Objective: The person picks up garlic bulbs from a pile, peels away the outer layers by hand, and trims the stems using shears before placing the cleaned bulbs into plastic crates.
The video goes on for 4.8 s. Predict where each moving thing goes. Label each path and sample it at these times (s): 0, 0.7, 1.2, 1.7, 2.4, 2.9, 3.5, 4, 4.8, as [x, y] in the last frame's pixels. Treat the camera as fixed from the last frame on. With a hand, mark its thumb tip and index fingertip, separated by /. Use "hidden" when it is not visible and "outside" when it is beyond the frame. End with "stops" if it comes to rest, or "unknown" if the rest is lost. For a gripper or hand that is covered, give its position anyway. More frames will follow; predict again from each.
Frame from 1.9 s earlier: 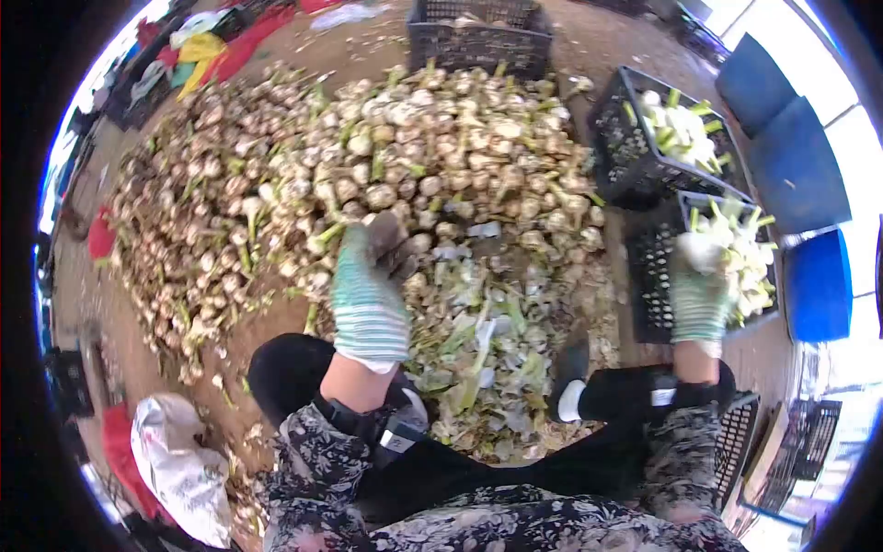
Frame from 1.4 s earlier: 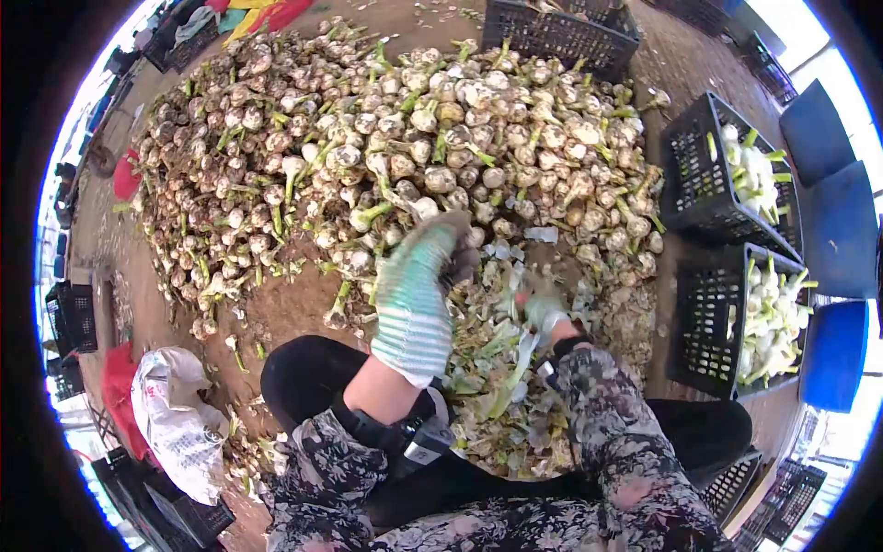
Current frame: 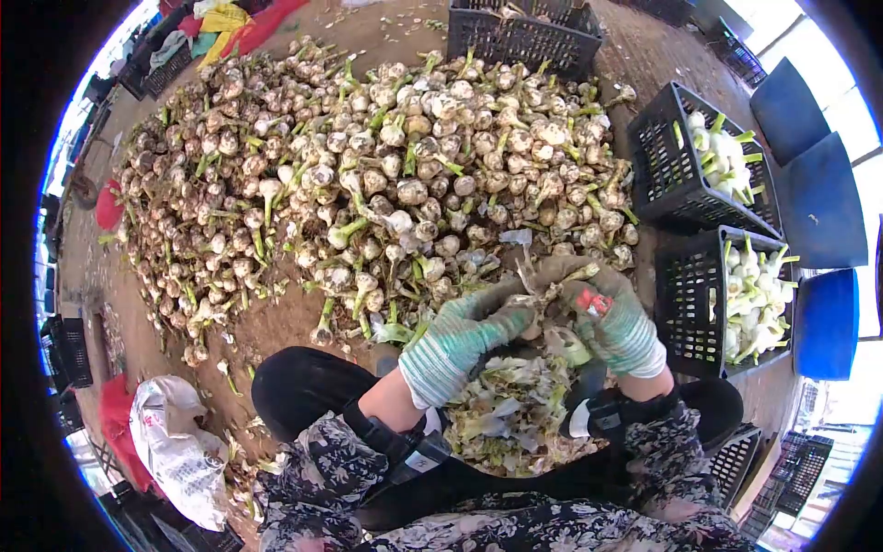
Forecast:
garlic bulb with slender green stem: [528, 309] [532, 309] [537, 311] [538, 300] [531, 318] [547, 334] [547, 342] [527, 313] [506, 316]
left hand: [525, 313]/[527, 291] [546, 337]/[530, 279] [530, 299]/[526, 273] [538, 308]/[541, 277] [545, 355]/[536, 268] [553, 370]/[560, 298] [552, 367]/[553, 277] [515, 285]/[523, 260] [485, 271]/[490, 255]
right hand: [570, 292]/[557, 276] [560, 317]/[556, 287] [569, 322]/[570, 290] [591, 315]/[584, 292] [553, 371]/[551, 354] [593, 329]/[581, 300] [580, 327]/[577, 298] [565, 314]/[570, 286] [554, 324]/[557, 297]

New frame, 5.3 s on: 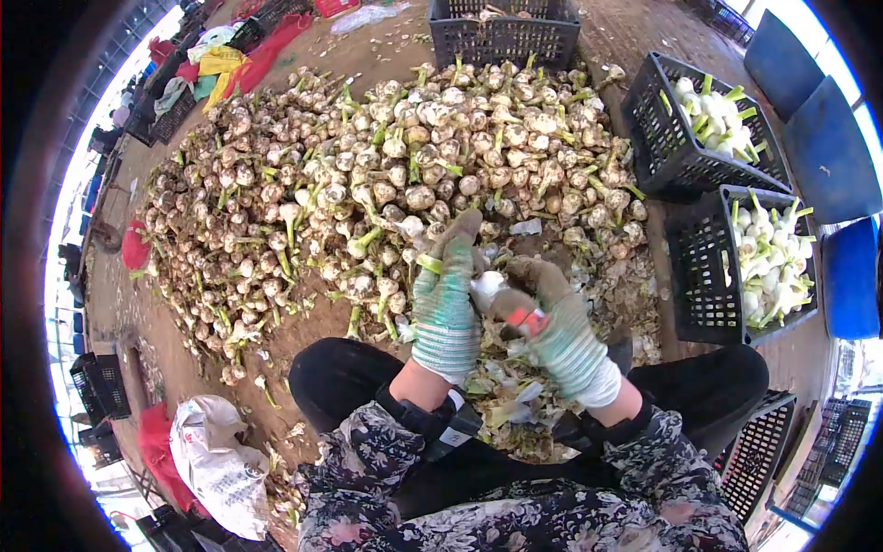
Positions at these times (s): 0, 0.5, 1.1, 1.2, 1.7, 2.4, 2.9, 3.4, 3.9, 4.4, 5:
garlic bulb with slender green stem: [488, 290] [496, 303] [487, 306] [504, 314] [496, 306] [514, 312] [512, 323] [523, 325] [512, 321] [497, 314] [509, 313]
left hand: [463, 241]/[473, 222] [472, 252]/[480, 236] [456, 238]/[488, 236] [475, 246]/[497, 238] [454, 234]/[480, 230] [480, 253]/[504, 251] [493, 271]/[516, 273] [495, 249]/[542, 267] [492, 245]/[542, 266] [465, 241]/[520, 249] [489, 256]/[507, 249]
right hand: [494, 323]/[519, 264] [509, 280]/[507, 265] [537, 262]/[528, 265] [524, 272]/[524, 261] [530, 279]/[520, 270] [525, 254]/[502, 259] [514, 267]/[519, 247] [566, 274]/[567, 247] [534, 330]/[535, 313] [586, 281]/[588, 266] [547, 296]/[546, 270]

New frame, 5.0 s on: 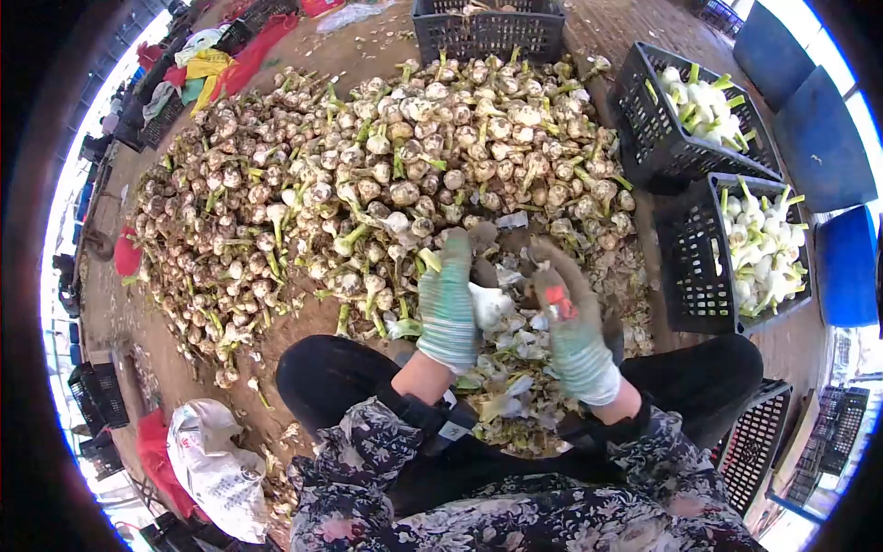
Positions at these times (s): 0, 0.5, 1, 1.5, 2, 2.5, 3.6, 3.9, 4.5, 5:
garlic bulb with slender green stem: [490, 305] [508, 304] hidden hidden hidden hidden hidden hidden hidden hidden
left hand: [467, 248]/[486, 240] [478, 240]/[492, 240] [473, 235]/[483, 239] [464, 246]/[476, 242] [463, 249]/[477, 243] [466, 265]/[479, 254] [546, 340]/[520, 250] [547, 340]/[523, 250] [541, 312]/[526, 252] [565, 334]/[541, 250]
right hand: [527, 287]/[526, 261] [539, 306]/[528, 277] [581, 309]/[580, 284] [495, 398]/[512, 367] [513, 334]/[522, 323] [517, 355]/[512, 325] [557, 338]/[543, 287] [543, 328]/[544, 280] [573, 315]/[576, 280] [592, 293]/[568, 275]

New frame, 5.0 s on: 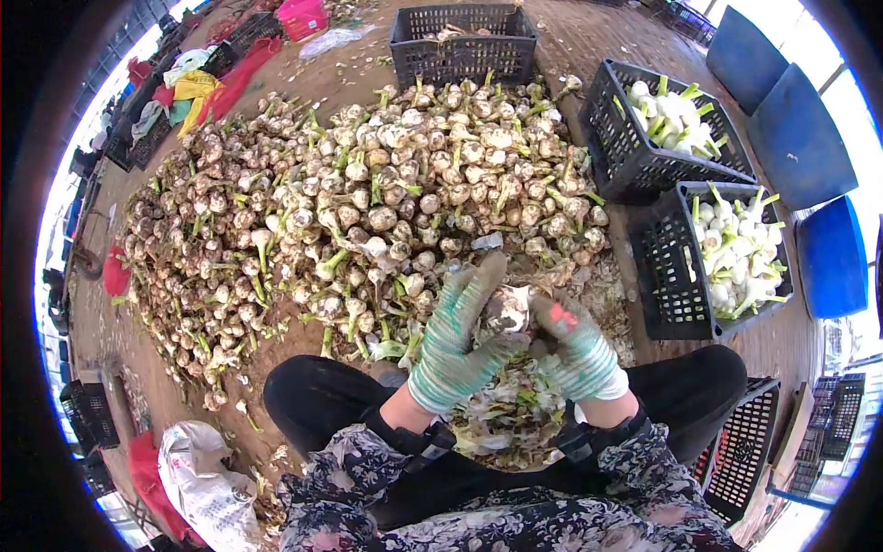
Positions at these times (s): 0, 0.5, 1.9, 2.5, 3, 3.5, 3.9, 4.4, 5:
large garlic bulb with pale green stem: [505, 312] [503, 309] [499, 315] [483, 326] [494, 325] [497, 315] [499, 333] [499, 315] [448, 321]
left hand: [529, 345]/[501, 267] [525, 347]/[494, 265] [475, 299]/[499, 275] [501, 363]/[498, 288] [512, 359]/[506, 294] [507, 339]/[490, 276] [504, 363]/[507, 301] [494, 346]/[494, 276] [419, 275]/[445, 265]
right hand: [555, 305]/[533, 289] [526, 338]/[521, 292] [567, 314]/[555, 297] [546, 348]/[548, 327] [536, 325]/[529, 308] [529, 320]/[527, 285] [517, 323]/[515, 302] [522, 318]/[530, 283] [472, 326]/[472, 306]

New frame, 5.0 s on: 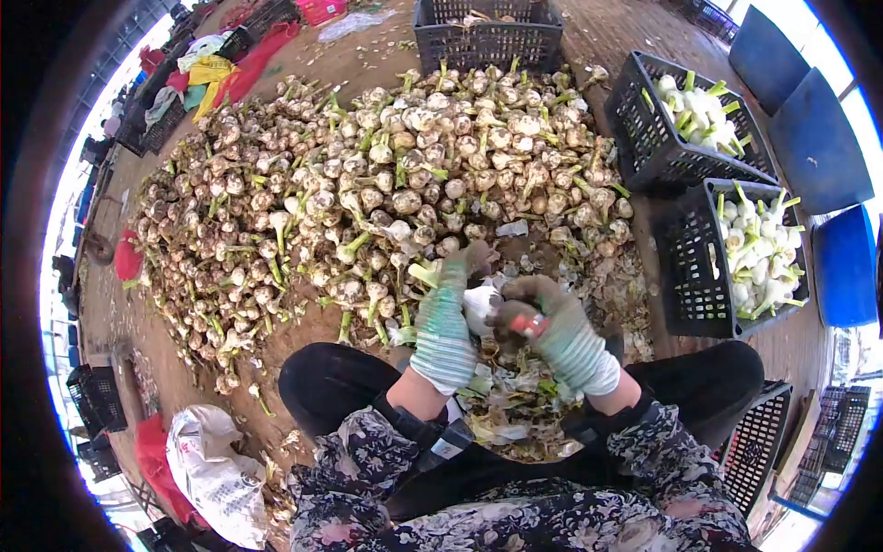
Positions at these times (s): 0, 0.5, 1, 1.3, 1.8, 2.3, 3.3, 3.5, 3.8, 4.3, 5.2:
large garlic bulb with pale green stem: [481, 308] [480, 310] [483, 322] [488, 326] [491, 319] [796, 278] hidden hidden hidden hidden hidden
garlic bulb with short green stem: hidden hidden hidden hidden hidden hidden [459, 296] [444, 291] [391, 292] [409, 295] [433, 314]
left hand: [454, 260]/[479, 250] [461, 265]/[469, 251] [465, 268]/[476, 246] [482, 290]/[492, 247] [469, 260]/[496, 250] [431, 244]/[441, 243] [344, 298]/[350, 281] [388, 296]/[399, 291] [391, 297]/[380, 268] [426, 325]/[375, 271] [432, 310]/[438, 280]
right hand: [508, 314]/[507, 293] [512, 316]/[507, 296] [535, 303]/[535, 293] [530, 310]/[519, 294] [502, 348]/[508, 277] [561, 253]/[562, 244] [456, 283]/[457, 289] [474, 265]/[452, 265] [419, 284]/[419, 265] [432, 297]/[427, 269] [466, 318]/[459, 291]

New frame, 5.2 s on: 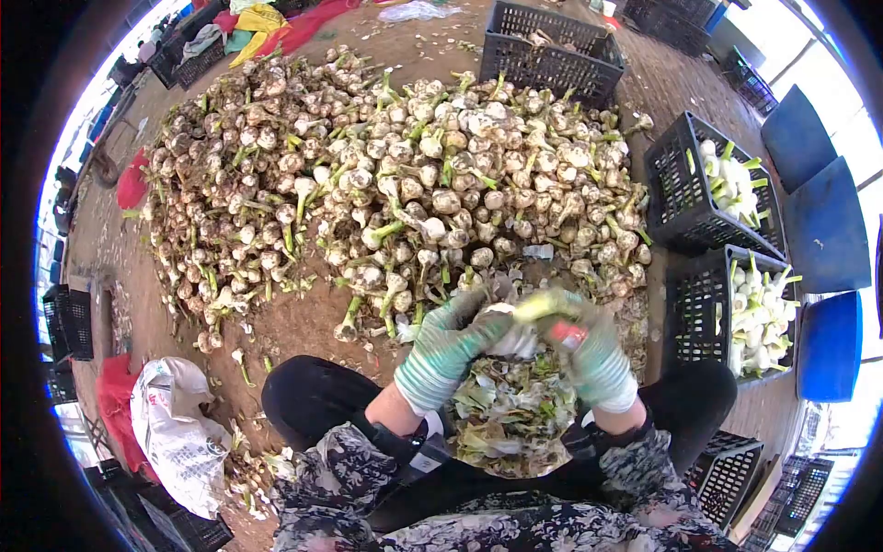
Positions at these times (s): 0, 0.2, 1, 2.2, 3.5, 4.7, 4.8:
garlic bulb with short green stem: [499, 323] [498, 321] [508, 326] [475, 320] [789, 274] hidden hidden
left hand: [504, 319]/[503, 290] [507, 320]/[488, 289] [521, 361]/[499, 272] [461, 292]/[461, 249] [519, 291]/[518, 270] [521, 314]/[517, 300] [496, 302]/[489, 287]
right hand: [537, 333]/[531, 306] [543, 323]/[541, 305] [556, 314]/[548, 291] [501, 326]/[511, 287] [685, 317]/[654, 272] [469, 282]/[489, 267] [468, 273]/[479, 263]

